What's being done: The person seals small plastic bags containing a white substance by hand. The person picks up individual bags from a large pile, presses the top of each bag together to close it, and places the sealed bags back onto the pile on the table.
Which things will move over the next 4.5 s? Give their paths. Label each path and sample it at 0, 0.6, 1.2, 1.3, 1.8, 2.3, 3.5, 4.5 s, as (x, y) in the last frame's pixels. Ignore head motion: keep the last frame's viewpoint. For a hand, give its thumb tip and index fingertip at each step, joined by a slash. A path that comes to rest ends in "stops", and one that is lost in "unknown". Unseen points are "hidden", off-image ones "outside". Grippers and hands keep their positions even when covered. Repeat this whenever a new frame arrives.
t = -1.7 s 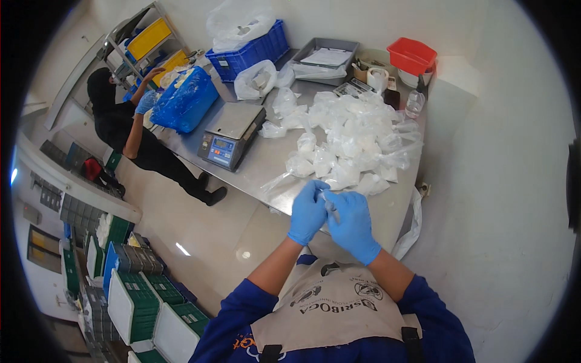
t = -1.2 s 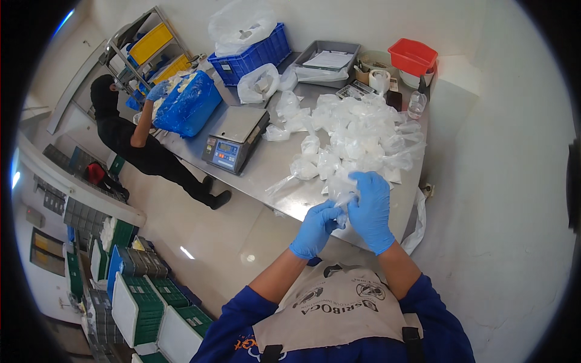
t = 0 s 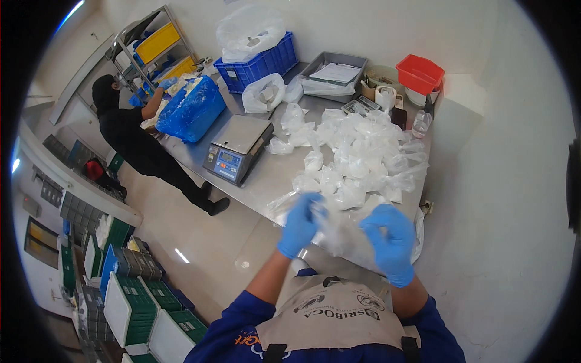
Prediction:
small clear bag of white powder: (334, 229) (306, 175) (306, 175) (306, 175) (306, 175) (306, 175) (306, 175) hidden
small clear bag of white powder: (280, 146) (280, 146) (283, 151) (279, 155) (242, 181) (227, 194) (213, 199) (216, 179)
left hand: (316, 208)/(316, 199) (293, 167)/(297, 158) (272, 149)/(270, 152) (267, 152)/(268, 155) (242, 195)/(241, 199) (224, 199)/(220, 195) (218, 197)/(214, 198) (232, 171)/(242, 169)
right hand: (365, 227)/(365, 226) (435, 224)/(432, 226) (381, 214)/(378, 214) (347, 199)/(345, 199) (252, 177)/(249, 177) (242, 192)/(244, 191) (214, 201)/(216, 197) (207, 166)/(209, 165)

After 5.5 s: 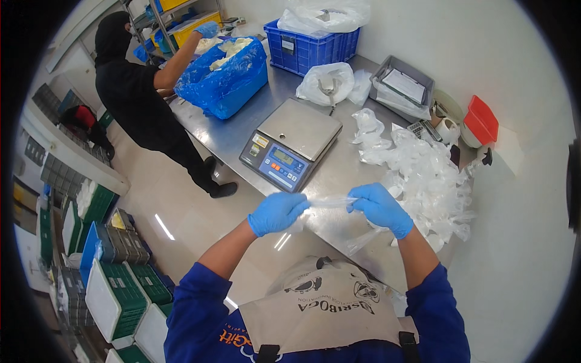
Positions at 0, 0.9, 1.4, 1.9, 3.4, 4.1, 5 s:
small clear bag of white powder: (322, 213) (339, 209) (361, 188) (349, 209) (371, 204) hidden hidden
small clear bag of white powder: (368, 139) (368, 139) (368, 139) (368, 139) (360, 135) (325, 213) (337, 227)
left hand: (309, 206)/(300, 206) (339, 187)/(341, 184) (355, 187)/(359, 187) (347, 200)/(354, 198) (356, 125)/(350, 124) (313, 213)/(315, 209) (329, 220)/(335, 198)
right hand: (356, 205)/(351, 209) (348, 198)/(346, 184) (368, 182)/(378, 158) (352, 196)/(352, 191) (434, 243)/(432, 241) (338, 202)/(334, 190) (350, 217)/(355, 214)

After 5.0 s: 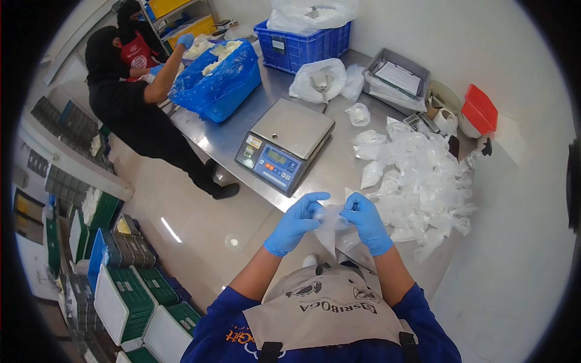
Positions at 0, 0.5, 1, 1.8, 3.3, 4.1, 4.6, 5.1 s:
small clear bag of white powder: (329, 225) (331, 218) (348, 204) (331, 223) (347, 198) (314, 205) (362, 200) (362, 200)
left hand: (319, 219)/(325, 196) (326, 208)/(328, 191) (345, 218)/(347, 201) (336, 215)/(329, 216) (351, 180)/(361, 180) (356, 209)/(359, 200) (347, 182)/(354, 173) (351, 134)/(346, 135)
right hand: (342, 214)/(346, 211) (335, 211)/(339, 208) (357, 174)/(356, 176) (369, 208)/(365, 196) (352, 193)/(353, 186) (337, 201)/(331, 197) (426, 207)/(425, 205) (436, 222)/(435, 220)

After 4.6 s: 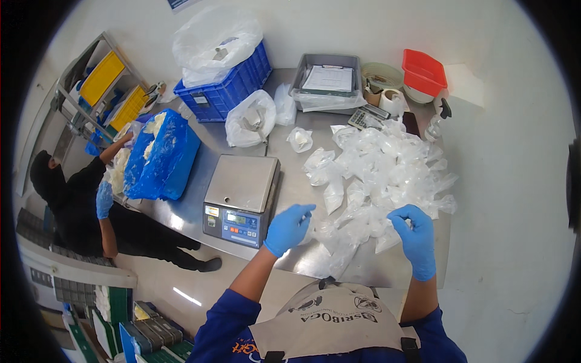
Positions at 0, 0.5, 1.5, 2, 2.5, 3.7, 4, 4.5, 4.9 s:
small clear bag of white powder: (319, 165) (310, 161) (250, 268) (244, 273) (241, 275) (197, 298) (233, 317) (237, 317) (228, 288)
left hand: (309, 218)/(313, 206) (301, 161)/(296, 163) (237, 284)/(237, 281) (228, 287)/(221, 283) (233, 281)/(233, 277) (214, 306)/(196, 298) (236, 296)/(234, 284) (235, 294)/(239, 290) (203, 276)/(202, 276)
right hand: (393, 219)/(392, 217) (412, 225)/(411, 224) (258, 261)/(249, 252) (251, 255)/(250, 254) (242, 263)/(237, 258) (175, 301)/(180, 292) (178, 318)/(180, 310) (215, 299)/(205, 298) (235, 298)/(228, 297)

